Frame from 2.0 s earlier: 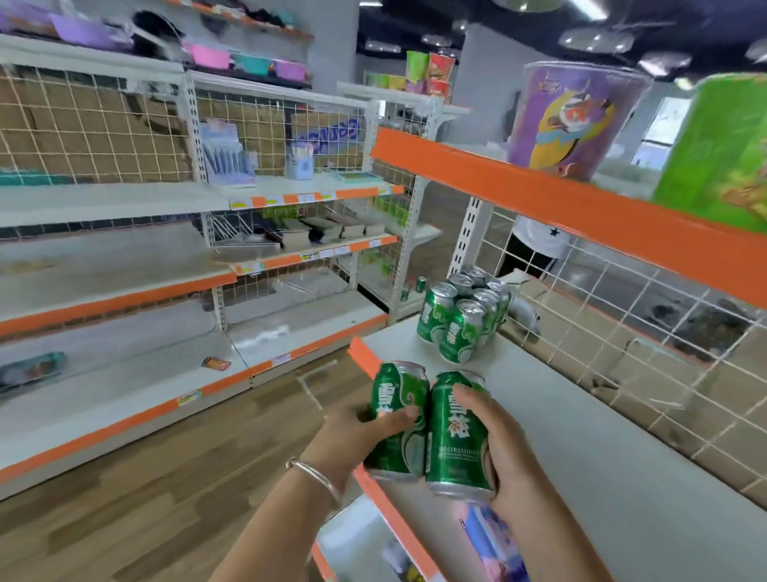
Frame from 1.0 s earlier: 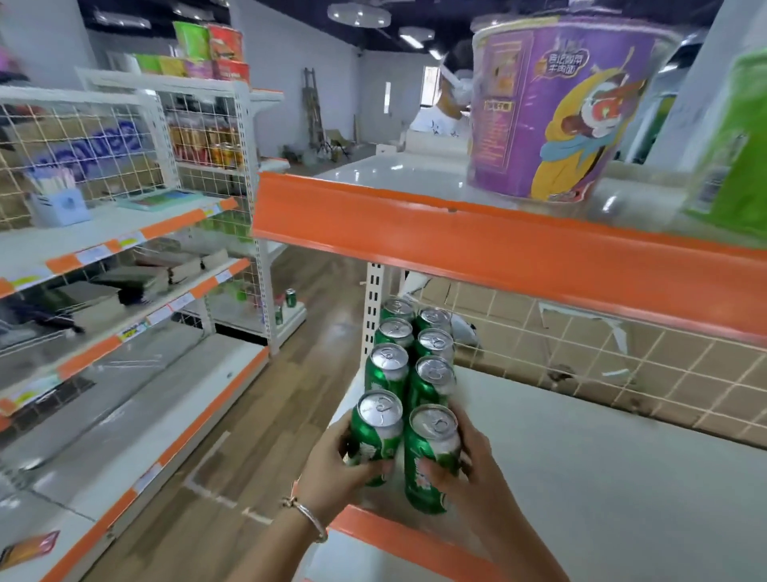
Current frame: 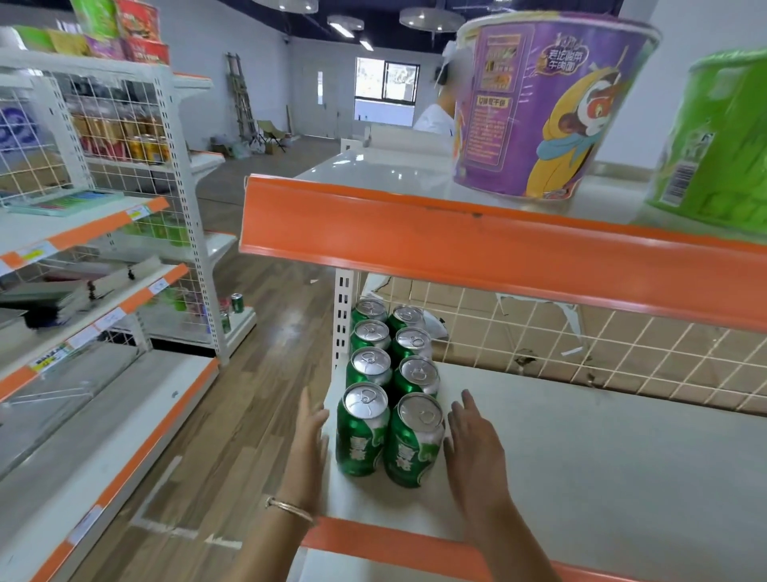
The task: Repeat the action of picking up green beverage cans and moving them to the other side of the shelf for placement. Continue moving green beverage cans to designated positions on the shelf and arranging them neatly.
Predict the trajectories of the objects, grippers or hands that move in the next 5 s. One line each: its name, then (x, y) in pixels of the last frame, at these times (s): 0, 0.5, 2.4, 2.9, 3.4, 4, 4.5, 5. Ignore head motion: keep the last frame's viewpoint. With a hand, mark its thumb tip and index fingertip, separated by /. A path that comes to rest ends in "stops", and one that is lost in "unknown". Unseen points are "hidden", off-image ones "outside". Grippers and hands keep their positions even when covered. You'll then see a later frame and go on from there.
left hand: (342, 410)/(313, 381) (356, 373)/(374, 383) unknown
right hand: (438, 430)/(441, 399) (425, 383)/(401, 384) unknown

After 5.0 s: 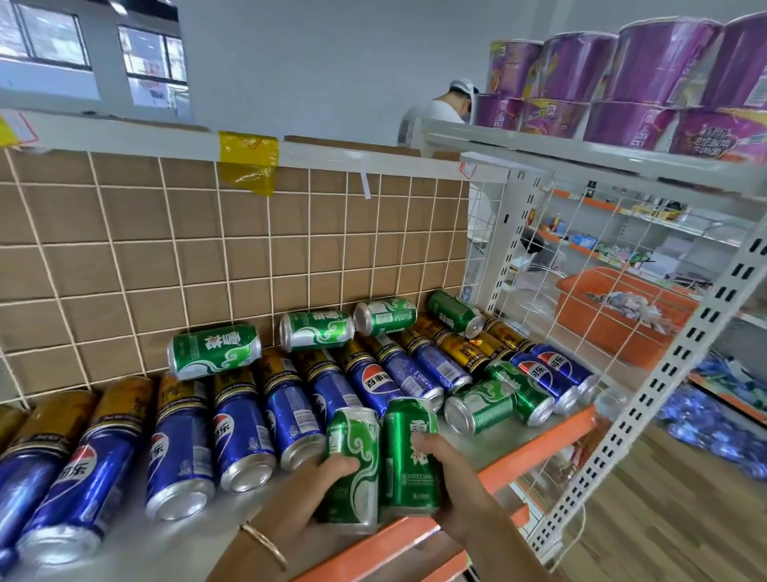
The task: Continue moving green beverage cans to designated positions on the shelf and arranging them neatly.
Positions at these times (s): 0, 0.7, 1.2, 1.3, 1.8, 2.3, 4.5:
green Sprite can: (352, 468) outside hidden hidden hidden hidden hidden
green Sprite can: (411, 456) (60, 544) hidden hidden hidden hidden hidden
left hand: (373, 469)/(365, 461) outside unknown
right hand: (397, 459)/(389, 442) outside/(36, 502) unknown

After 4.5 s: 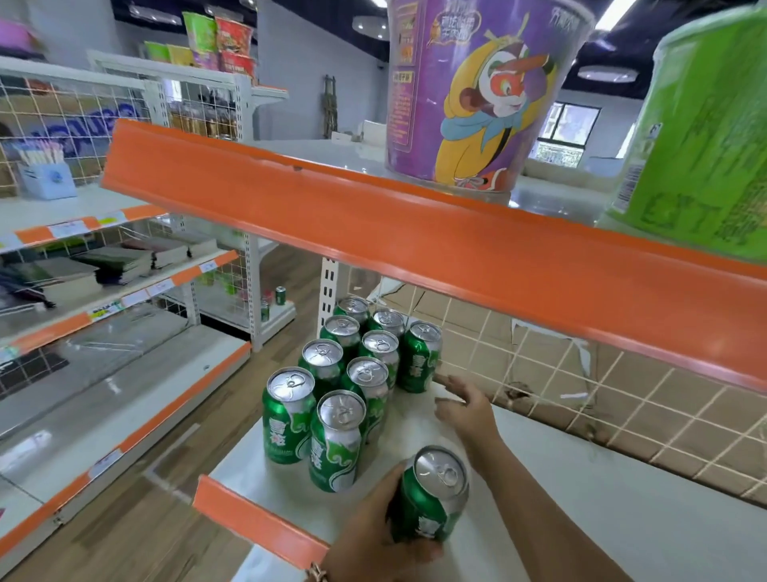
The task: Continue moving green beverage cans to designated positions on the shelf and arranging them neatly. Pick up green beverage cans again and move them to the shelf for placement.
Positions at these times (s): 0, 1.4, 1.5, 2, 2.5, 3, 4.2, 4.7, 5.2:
green Sprite can: (428, 496) (418, 385) stops
left hand: (441, 537)/(424, 466) (420, 521)/(414, 460) (439, 511)/(421, 456) outside/(633, 494) unknown
right hand: (440, 407)/(445, 379) (401, 410)/(440, 382) (418, 423)/(469, 390) outside unknown

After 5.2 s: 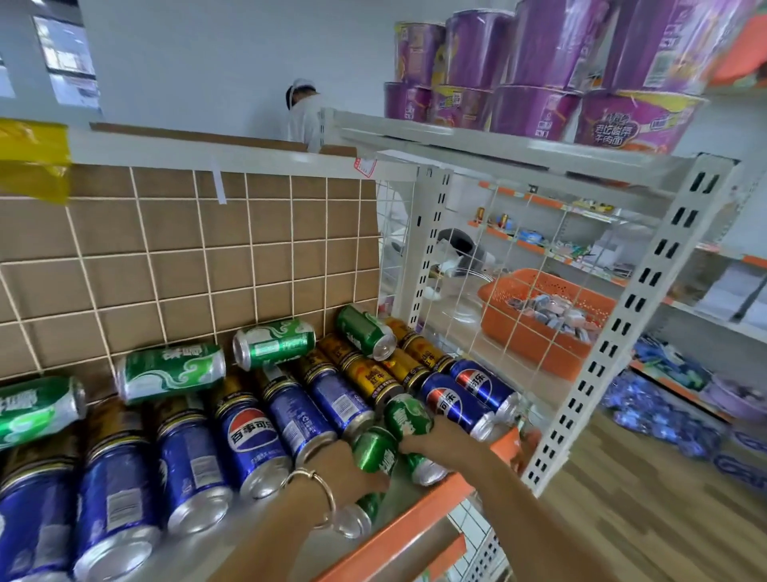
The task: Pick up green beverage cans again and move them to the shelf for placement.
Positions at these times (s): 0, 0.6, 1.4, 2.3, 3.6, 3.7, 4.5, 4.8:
green Sprite can: (366, 478) (294, 453) hidden hidden hidden hidden hidden hidden
green Sprite can: (415, 437) (353, 423) hidden hidden hidden hidden hidden hidden
left hand: (391, 474)/(359, 470) (326, 450)/(309, 437) unknown
right hand: (394, 451)/(407, 430) (335, 449)/(335, 413) unknown

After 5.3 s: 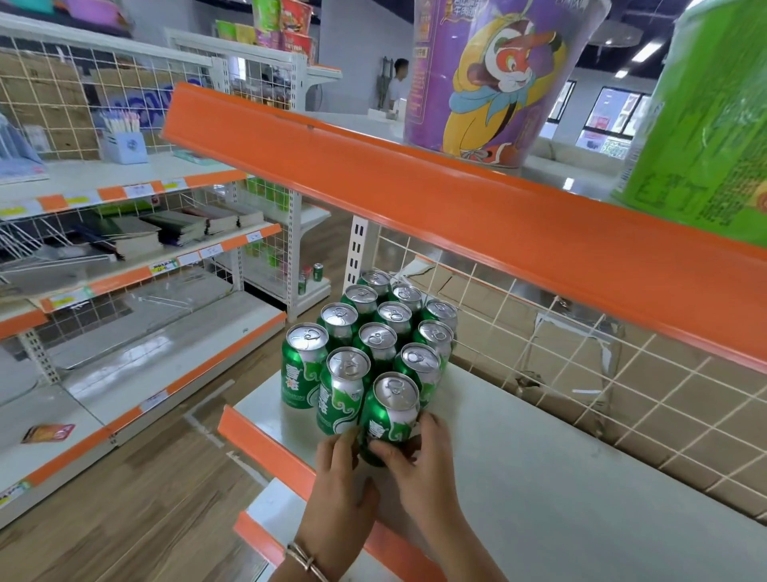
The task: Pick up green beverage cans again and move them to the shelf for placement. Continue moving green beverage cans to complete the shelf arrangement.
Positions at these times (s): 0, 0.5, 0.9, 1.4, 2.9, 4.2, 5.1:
left hand: (366, 485)/(361, 426) (471, 516)/(481, 493) outside/(660, 528) unknown
right hand: (366, 443)/(396, 413) (443, 464)/(478, 423) outside unknown

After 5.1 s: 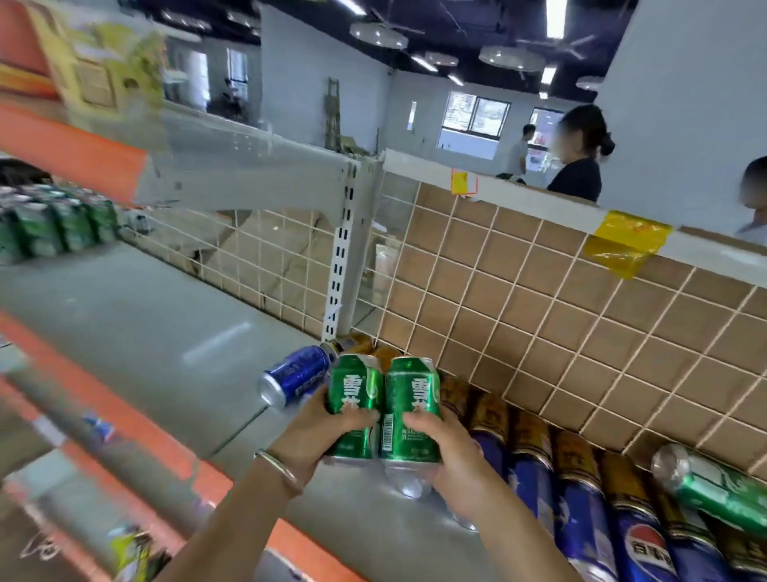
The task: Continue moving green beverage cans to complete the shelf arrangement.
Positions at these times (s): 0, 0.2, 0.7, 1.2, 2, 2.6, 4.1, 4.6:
green Sprite can: (354, 408) (282, 414) outside outside outside outside (43, 251) (90, 237)
green Sprite can: (411, 410) (336, 412) (0, 420) outside outside (43, 231) outside outside
left hand: (384, 421)/(369, 388) (306, 403)/(302, 392) outside/(0, 402) outside outside (2, 266)/(10, 237) (40, 271)/(59, 248) outside/(5, 257)
right hand: (393, 434)/(388, 400) (324, 432)/(321, 401) outside/(50, 412) outside outside/(27, 270) (44, 250)/(90, 239) (11, 257)/(45, 239) (64, 239)/(94, 232)

